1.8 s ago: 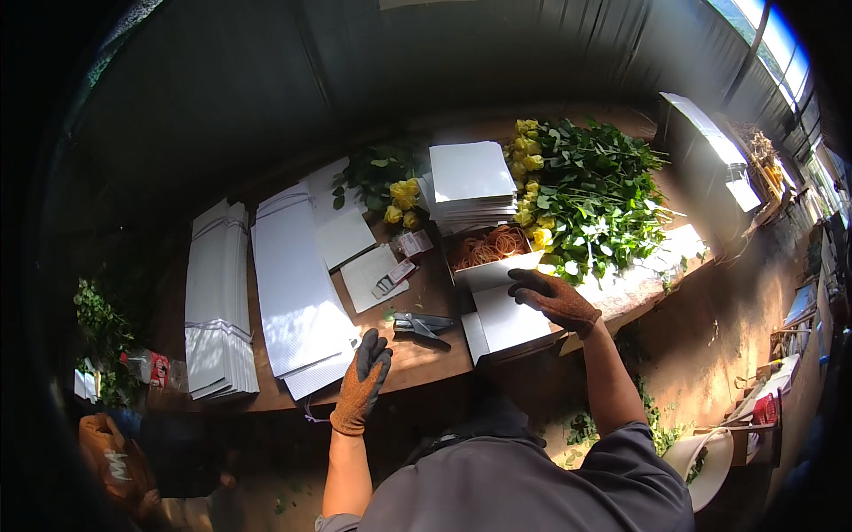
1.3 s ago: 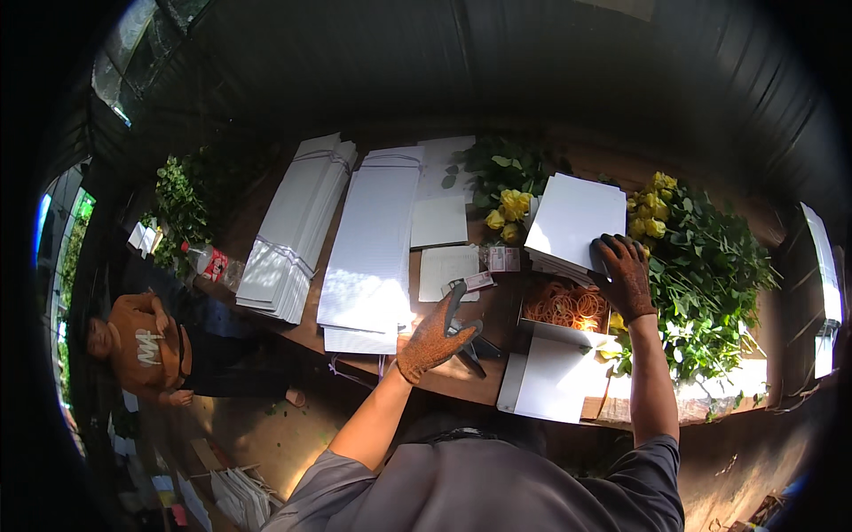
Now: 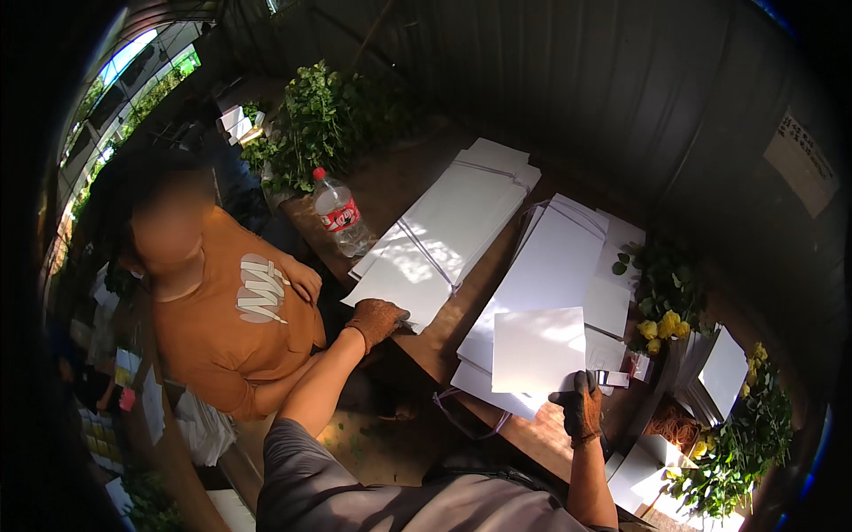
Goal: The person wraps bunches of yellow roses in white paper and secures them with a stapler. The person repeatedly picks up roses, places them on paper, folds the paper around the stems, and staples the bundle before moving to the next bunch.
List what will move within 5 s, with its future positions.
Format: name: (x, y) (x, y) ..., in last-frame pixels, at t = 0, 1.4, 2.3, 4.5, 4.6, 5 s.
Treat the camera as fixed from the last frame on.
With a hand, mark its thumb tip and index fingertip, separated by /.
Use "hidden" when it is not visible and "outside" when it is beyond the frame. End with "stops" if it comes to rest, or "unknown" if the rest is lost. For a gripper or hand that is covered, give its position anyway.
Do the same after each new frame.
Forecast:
small square white paper sheet: (538, 350) (526, 347) (572, 349) (594, 363) stops
left hand: (395, 324)/(400, 317) (410, 313)/(402, 278) (482, 375)/(491, 361) (483, 357)/(489, 327) stops
right hand: (564, 386)/(572, 373) (525, 394)/(532, 393) (558, 390)/(570, 396) (530, 375)/(534, 377) (529, 375)/(532, 376) (545, 376)/(542, 374)

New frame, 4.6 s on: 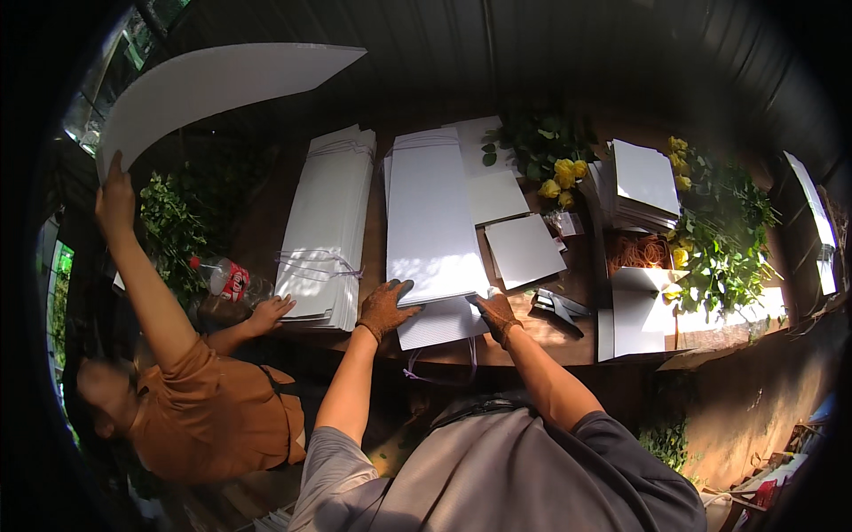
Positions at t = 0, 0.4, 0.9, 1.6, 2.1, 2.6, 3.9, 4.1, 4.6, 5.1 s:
small square white paper sheet: (524, 250) (524, 250) (524, 250) (524, 250) (524, 250) (524, 250) (526, 249) (527, 249) (517, 228) (535, 217)
stack of long white paper sheets: (433, 222) (437, 217) (429, 223) (430, 243) (423, 230) (338, 337) (410, 249) stops
left hand: (419, 310)/(408, 282) (423, 308)/(407, 276) (427, 349)/(413, 282) (408, 347)/(410, 296) (379, 298)/(387, 268) (257, 392)/(225, 351) (454, 386)/(460, 381) (430, 381)/(433, 353) (346, 327)/(321, 304) (311, 311)/(309, 294)
right hand: (471, 297)/(477, 297) (482, 288)/(480, 289) (460, 276)/(476, 266) (473, 299)/(461, 290) (479, 259)/(449, 279) (432, 260)/(388, 263) (558, 286)/(543, 257) (561, 285)/(548, 261) (560, 255)/(558, 241) (542, 276)/(551, 257)

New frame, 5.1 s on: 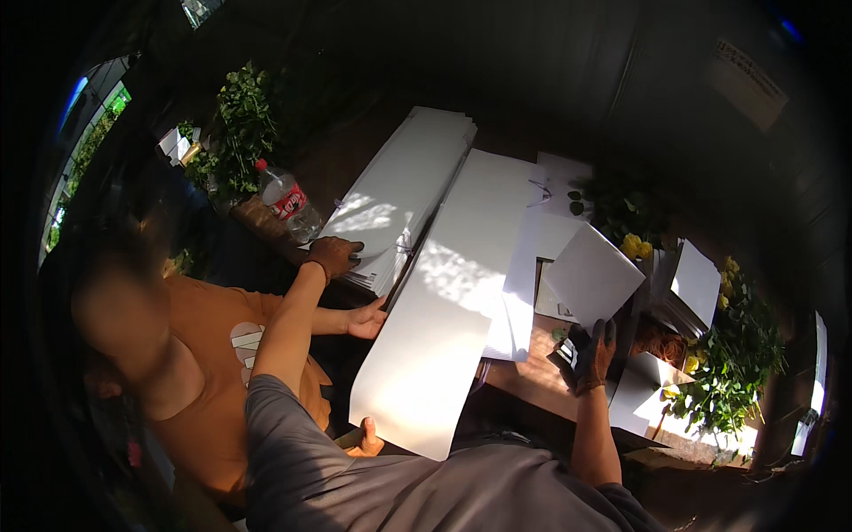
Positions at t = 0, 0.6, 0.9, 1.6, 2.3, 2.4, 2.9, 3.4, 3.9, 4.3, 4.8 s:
small square white paper sheet: (594, 275) (521, 294) (500, 294) (502, 305) (532, 306) (530, 303) (562, 290) (601, 273) (504, 292) (477, 243) (610, 399)
stack of long white paper sheets: (475, 251) (475, 251) (475, 251) (475, 249) (514, 253) stops
sheaf of long white paper sheets: (393, 193) (454, 208) (385, 139) (398, 176) stops
long white wrapping sheet: hidden hidden hidden hidden (386, 185) (386, 185) (486, 288) (519, 310) (500, 334) (513, 333) (634, 394)
left hand: (355, 263)/(360, 246) (468, 295)/(480, 266) (320, 155)/(308, 143) (411, 308)/(407, 274) (420, 291)/(390, 245) (379, 288)/(360, 241) (501, 348)/(507, 310) (468, 272)/(467, 262) (452, 294)/(456, 288) (435, 248)/(434, 238) (589, 397)/(592, 377)
right hand: (580, 329)/(592, 316) (529, 331)/(539, 331) (527, 323)/(529, 316) (499, 337)/(506, 326) (559, 335)/(555, 328) (555, 337)/(552, 329) (521, 323)/(517, 318) (608, 313)/(611, 301) (524, 329)/(514, 308) (538, 334)/(568, 307) (691, 490)/(682, 489)

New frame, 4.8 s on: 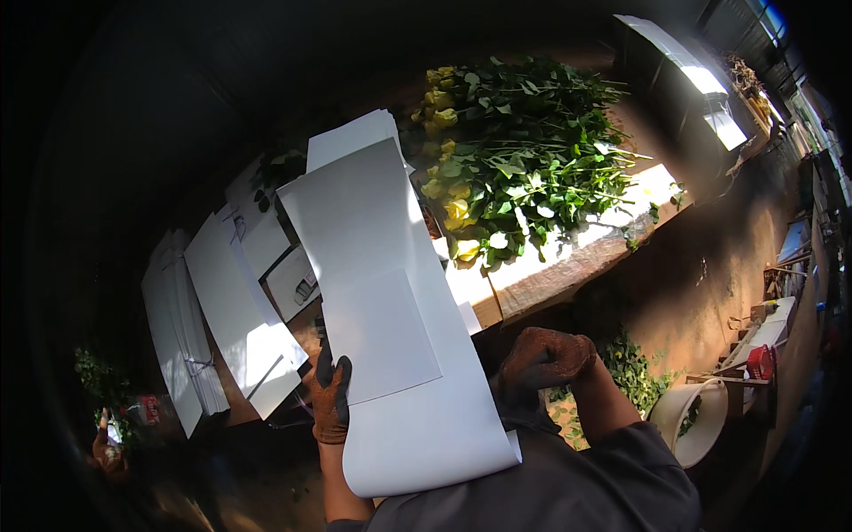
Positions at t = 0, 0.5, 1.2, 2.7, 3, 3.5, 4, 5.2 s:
small square white paper sheet: (381, 335) (405, 302) (413, 302) (421, 297) stops
long white wrapping sheet: (393, 313) (411, 314) (410, 301) (412, 273) stops
yellow rose with leafy stem: hidden hidden hidden (454, 306) (464, 329) stops
yellow rose with leafy stem: hidden hidden hidden hidden hidden (491, 155) (437, 244) (457, 289)
left hand: (340, 364)/(331, 343) (387, 329)/(374, 316) (427, 363)/(431, 345) (397, 273)/(387, 245) (426, 362)/(424, 344) (424, 360)/(420, 345) (425, 358)/(421, 332) (425, 342)/(417, 322)
right hand: (518, 388)/(504, 394) (445, 328)/(420, 309) (446, 339)/(421, 312) (457, 303)/(448, 304) (469, 329)/(459, 327) (492, 157)/(481, 142) (458, 235)/(430, 231) (457, 297)/(444, 298)

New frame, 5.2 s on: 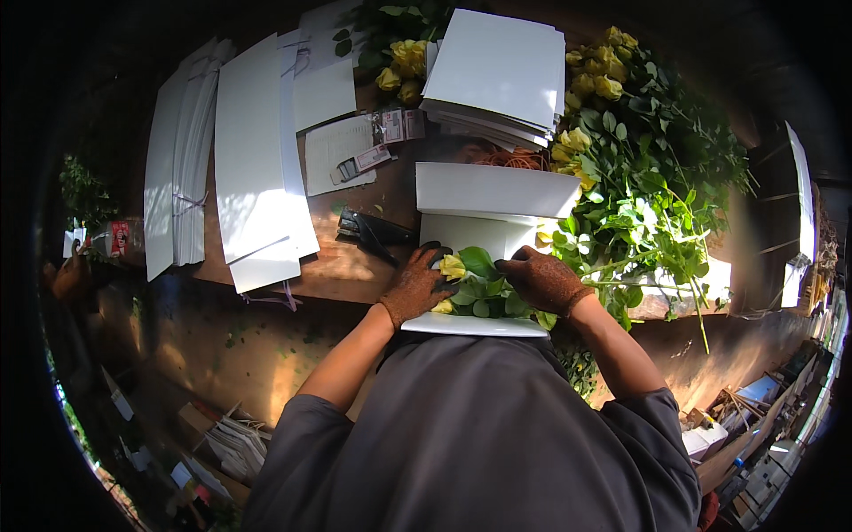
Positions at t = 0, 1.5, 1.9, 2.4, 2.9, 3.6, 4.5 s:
long white wrapping sheet: (482, 237) (482, 237) (482, 237) (482, 237) (482, 237) (481, 242) (493, 220)
yellow rose with leafy stem: (522, 274) (512, 293) stops
yellow rose with leafy stem: hidden (649, 143) (671, 184) (513, 267) (510, 275) stops
yellow rose with leafy stem: hidden hidden hidden hidden (576, 219) (589, 229) (516, 242)
left hand: (451, 296)/(454, 269) (449, 280)/(449, 261) (452, 280)/(454, 262) (453, 275)/(442, 236) (451, 277)/(454, 245) (452, 261)/(455, 244) (454, 260)/(438, 224)
right hand: (515, 279)/(501, 269) (645, 167)/(648, 136) (667, 200)/(671, 174) (507, 274)/(495, 260) (562, 224)/(565, 223) (590, 256)/(586, 232) (517, 255)/(510, 236)

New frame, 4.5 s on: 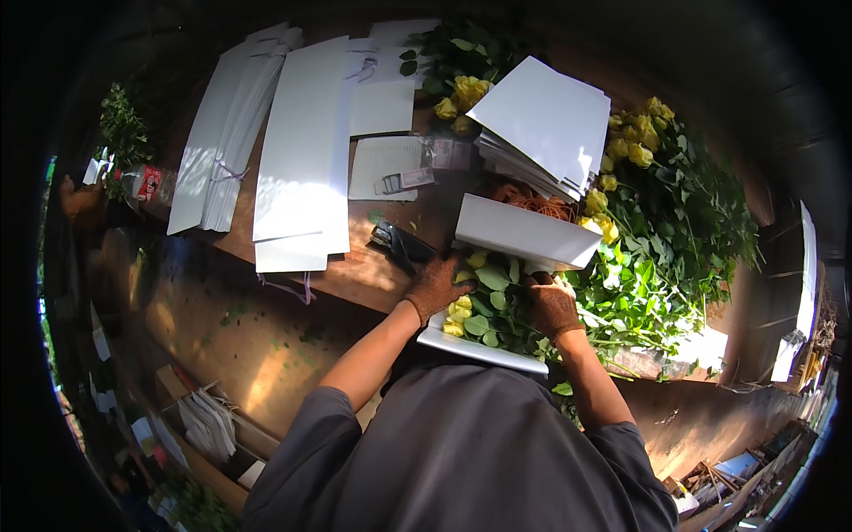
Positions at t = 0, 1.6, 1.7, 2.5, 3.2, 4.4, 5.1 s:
long white wrapping sheet: (301, 142) (310, 189) (307, 187) (326, 273) (484, 352) (504, 288) (504, 288)
yellow rose with leafy stem: (532, 283) (538, 309) (538, 309) (538, 309) hidden hidden hidden
yellow rose with leafy stem: hidden hidden hidden hidden hidden (645, 264) (658, 233)
left hand: (471, 290)/(463, 253) (328, 288)/(326, 260) (329, 291)/(323, 259) (272, 278)/(302, 262) (458, 299)/(450, 297) (450, 312)/(482, 288) (451, 331)/(477, 292)
right hand: (531, 296)/(528, 278) (345, 239)/(360, 233) (344, 239)/(358, 230) (325, 368)/(301, 342) (659, 381)/(630, 385) (459, 344)/(456, 329) (648, 235)/(644, 215)

